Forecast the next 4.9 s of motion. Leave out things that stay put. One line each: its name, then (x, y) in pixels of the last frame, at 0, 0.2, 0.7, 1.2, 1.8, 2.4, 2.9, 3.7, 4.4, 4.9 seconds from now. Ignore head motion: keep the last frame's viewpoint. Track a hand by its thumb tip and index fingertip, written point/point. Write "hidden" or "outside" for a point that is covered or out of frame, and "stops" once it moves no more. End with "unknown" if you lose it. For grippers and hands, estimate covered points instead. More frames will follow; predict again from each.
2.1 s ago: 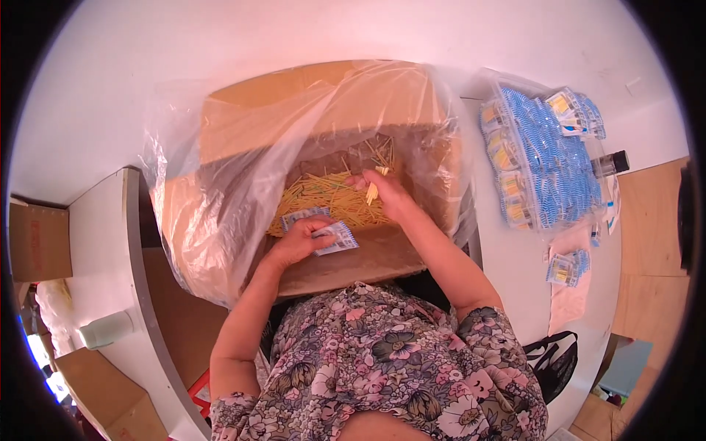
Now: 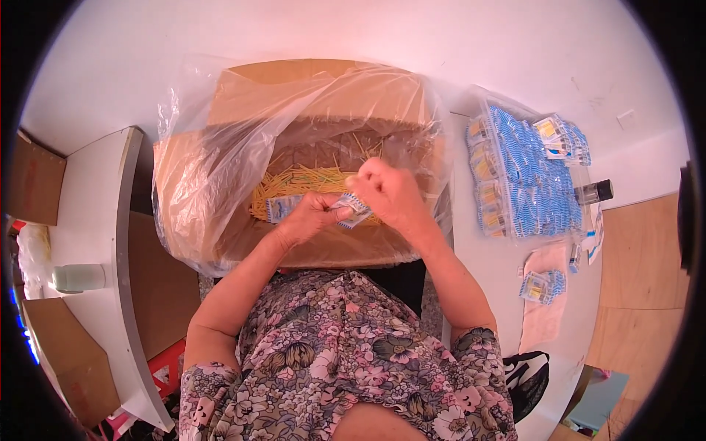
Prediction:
small blue-and-white plastic packet: (352, 209) (367, 210) (393, 240) (529, 294) (520, 293) hidden hidden hidden hidden hidden
stack of filled blue-and-white packets: (542, 287) (542, 287) (542, 287) (542, 287) (530, 286) (537, 286) (529, 288) (511, 281) stops
bunch of thin yellow sticks: (352, 183) (369, 193) hidden hidden hidden hidden hidden hidden hidden hidden
left hand: (351, 213)/(356, 211) (361, 215)/(367, 214) (385, 232)/(389, 237) (358, 215)/(363, 212) (503, 300)/(522, 285) (520, 293)/(541, 283) (521, 296)/(553, 268) (501, 295)/(527, 264) (500, 293)/(517, 264) (499, 295)/(520, 260)
right hand: (353, 184)/(367, 183) (370, 203)/(381, 186) (412, 239)/(412, 226) (545, 291)/(550, 284) (558, 284)/(560, 282) (555, 284)/(556, 279) (550, 287)/(551, 281) (514, 294)/(530, 274) (510, 300)/(542, 276) (507, 292)/(541, 274)

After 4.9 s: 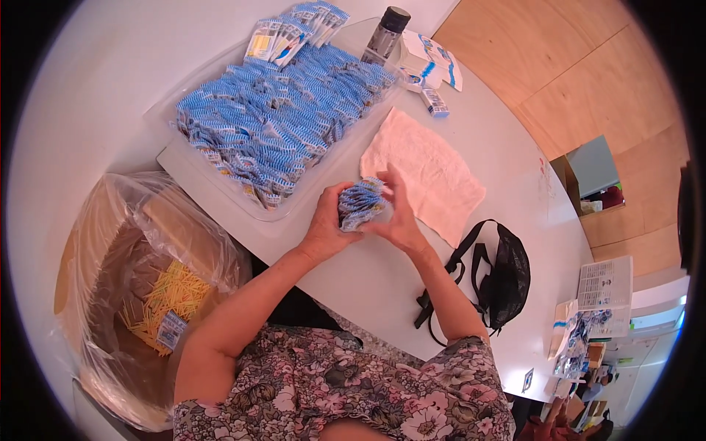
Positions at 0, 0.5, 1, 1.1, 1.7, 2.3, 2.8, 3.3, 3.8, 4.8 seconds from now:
stack of filled blue-and-white packets: (362, 204) (366, 207) (361, 212) (360, 214) (323, 63) (268, 53) (271, 55) (241, 60) stops
left hand: (364, 233)/(347, 184) (366, 233)/(347, 185) (362, 227)/(351, 194) (365, 233)/(350, 197) (324, 278)/(328, 229) (324, 285)/(335, 263) (322, 282)/(331, 261) (284, 330)/(283, 310) (161, 332)/(157, 325) (161, 324)/(159, 316)
right hand: (363, 227)/(388, 171) (370, 226)/(378, 220) (364, 234)/(356, 191) (362, 234)/(355, 194) (321, 58)/(343, 35) (268, 55)/(272, 28) (260, 49)/(275, 26) (195, 93)/(184, 63) (206, 324)/(209, 312) (184, 313)/(180, 303)

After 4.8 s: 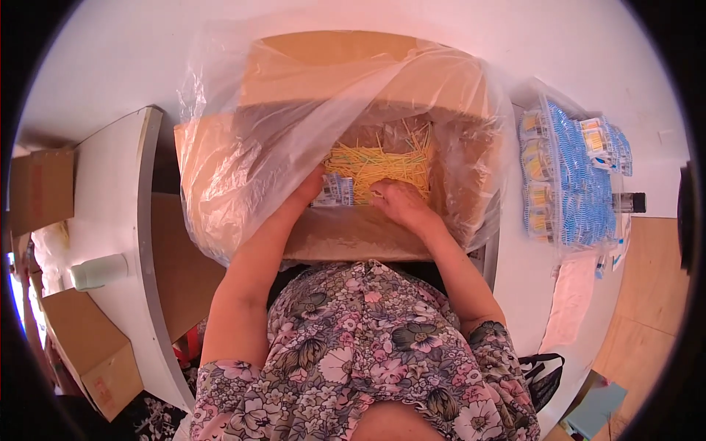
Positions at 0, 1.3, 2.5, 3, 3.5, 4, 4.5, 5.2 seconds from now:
small blue-and-white plastic packet: hidden (354, 184) (349, 174) (346, 176) (348, 176) (349, 177) (344, 176) (370, 196)
left hand: (319, 175)/(323, 168) (348, 178)/(345, 183) (332, 175)/(330, 175) (330, 176)/(330, 177) (332, 176)/(332, 177) (338, 175)/(338, 178) (337, 176)/(339, 178) (364, 194)/(369, 195)
right hand: (375, 201)/(377, 190) (408, 164)/(413, 166) (394, 136)/(392, 141) (394, 146)/(396, 133) (408, 151)/(407, 151) (396, 158)/(394, 158) (393, 132)/(391, 142) (384, 129)/(367, 135)

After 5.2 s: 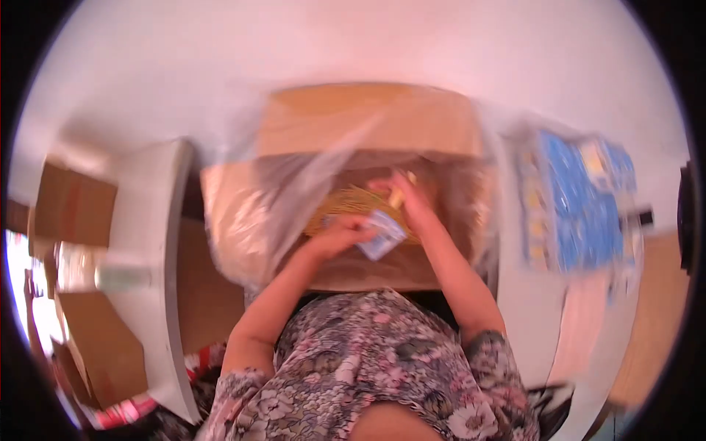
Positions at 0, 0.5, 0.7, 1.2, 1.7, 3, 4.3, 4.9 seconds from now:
small blue-and-white plastic packet: (381, 234) (399, 256) (402, 259) (403, 263) (366, 227) (446, 265) (587, 323) (587, 323)
bunch of thin yellow sticks: (400, 191) (405, 213) (407, 217) (415, 229) (423, 242) hidden hidden hidden
left hand: (375, 232)/(380, 233) (405, 244)/(409, 247) (407, 244)/(402, 248) (407, 247)/(397, 249) (370, 232)/(372, 226) (409, 249)/(413, 249) (341, 225)/(337, 215) (347, 235)/(345, 224)
right hand: (395, 173)/(381, 178) (396, 218)/(387, 203) (401, 209)/(397, 201) (402, 216)/(412, 220) (416, 220)/(425, 226) (426, 265)/(428, 242) (552, 301)/(559, 293) (385, 193)/(385, 184)

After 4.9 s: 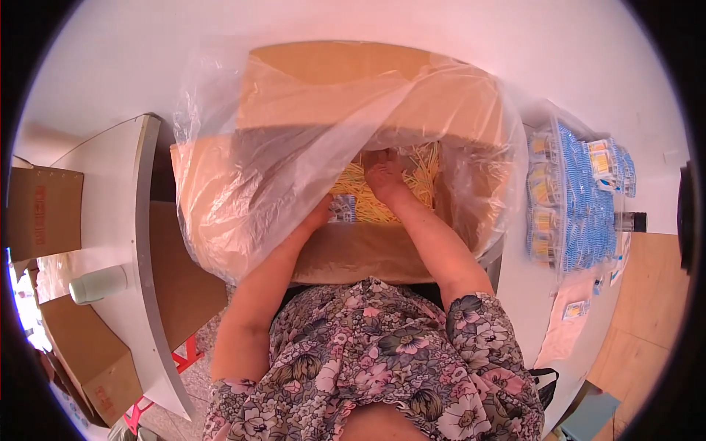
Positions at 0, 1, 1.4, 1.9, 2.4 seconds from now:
bunch of thin yellow sticks: hidden (408, 158) (397, 168) (399, 159) (399, 165)
left hand: (331, 212)/(328, 200) (335, 213)/(333, 202) (339, 213)/(335, 201) (336, 211)/(336, 197) (341, 210)/(343, 193)
right hand: (371, 165)/(371, 155) (402, 160)/(400, 161) (386, 148)/(387, 157) (384, 156)/(386, 157) (401, 145)/(392, 151)

